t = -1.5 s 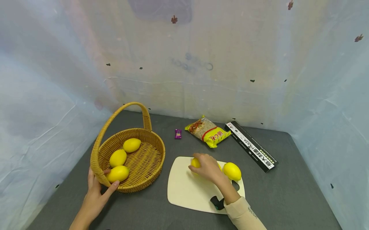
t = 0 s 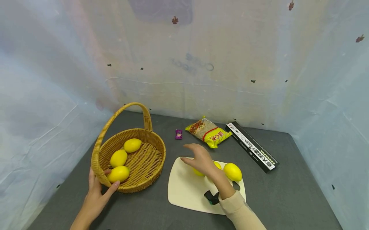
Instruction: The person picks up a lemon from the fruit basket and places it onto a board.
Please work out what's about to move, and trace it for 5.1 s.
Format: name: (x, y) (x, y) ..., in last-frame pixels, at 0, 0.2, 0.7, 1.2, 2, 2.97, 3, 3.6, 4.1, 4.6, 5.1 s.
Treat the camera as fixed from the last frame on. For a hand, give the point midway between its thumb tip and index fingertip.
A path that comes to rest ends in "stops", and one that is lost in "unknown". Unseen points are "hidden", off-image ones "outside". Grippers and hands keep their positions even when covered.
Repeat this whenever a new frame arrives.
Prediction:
yellow lemon: (133, 145) (133, 145) (133, 145) (133, 145) (131, 146) (128, 147) (128, 147) (137, 153) (136, 154) (129, 148) (133, 150)
right hand: (179, 153) (174, 152) (150, 146) (129, 143) (123, 143) (121, 149) (121, 150) (129, 154) (130, 153) (122, 149) (125, 151)

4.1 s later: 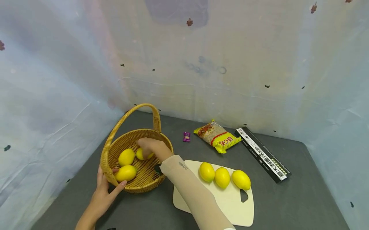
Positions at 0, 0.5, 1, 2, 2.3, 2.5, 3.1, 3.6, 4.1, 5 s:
yellow lemon: (144, 154) (138, 149) (142, 152) (214, 190) (228, 201) (234, 205) (241, 212) stops
right hand: (137, 153) (130, 149) (133, 152) (205, 188) (218, 198) (224, 203) (232, 212) (231, 209) stops

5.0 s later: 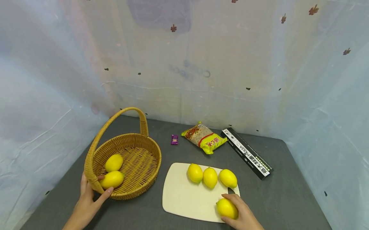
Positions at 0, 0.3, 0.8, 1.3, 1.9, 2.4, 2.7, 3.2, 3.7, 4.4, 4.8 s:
right hand: (218, 207) (219, 206) (218, 196) (206, 186) (184, 175) (164, 166) (148, 165) (121, 168) (118, 165) (104, 155) (100, 156)

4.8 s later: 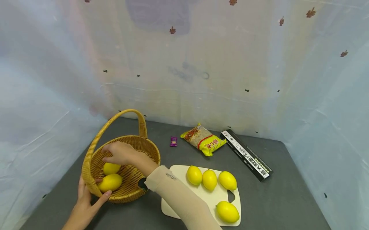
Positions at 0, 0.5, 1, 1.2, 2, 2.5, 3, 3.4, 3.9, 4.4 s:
yellow lemon: (112, 167) (110, 167) (111, 169) (119, 172) (121, 169) (117, 166) (120, 163) (133, 167) (155, 174) (178, 178)
right hand: (98, 158) (99, 167) (105, 171) (110, 173) (112, 171) (108, 167) (112, 164) (123, 168) (145, 176) (168, 180)

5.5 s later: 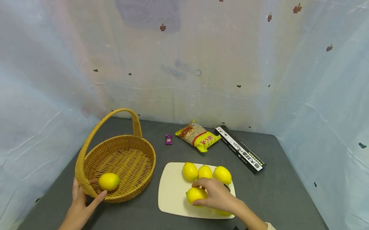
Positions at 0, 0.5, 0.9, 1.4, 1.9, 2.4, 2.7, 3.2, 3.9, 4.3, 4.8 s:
right hand: (189, 197) (192, 199) (192, 196) (192, 196) (193, 188) (187, 180) (175, 174) (151, 164) (114, 157) (103, 152) (95, 155)

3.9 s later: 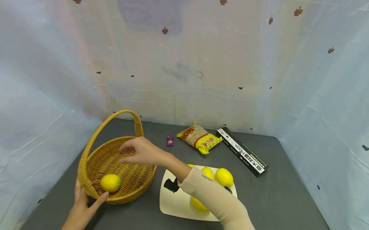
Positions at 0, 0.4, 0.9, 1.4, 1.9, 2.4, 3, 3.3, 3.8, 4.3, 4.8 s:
yellow lemon: (111, 183) (111, 183) (111, 183) (111, 183) (110, 185) (116, 191) (120, 190) (119, 189) (123, 174) (137, 164) (159, 163)
right hand: (116, 158) (105, 153) (97, 156) (98, 167) (100, 182) (104, 193) (109, 194) (108, 192) (114, 175) (129, 162) (154, 160)

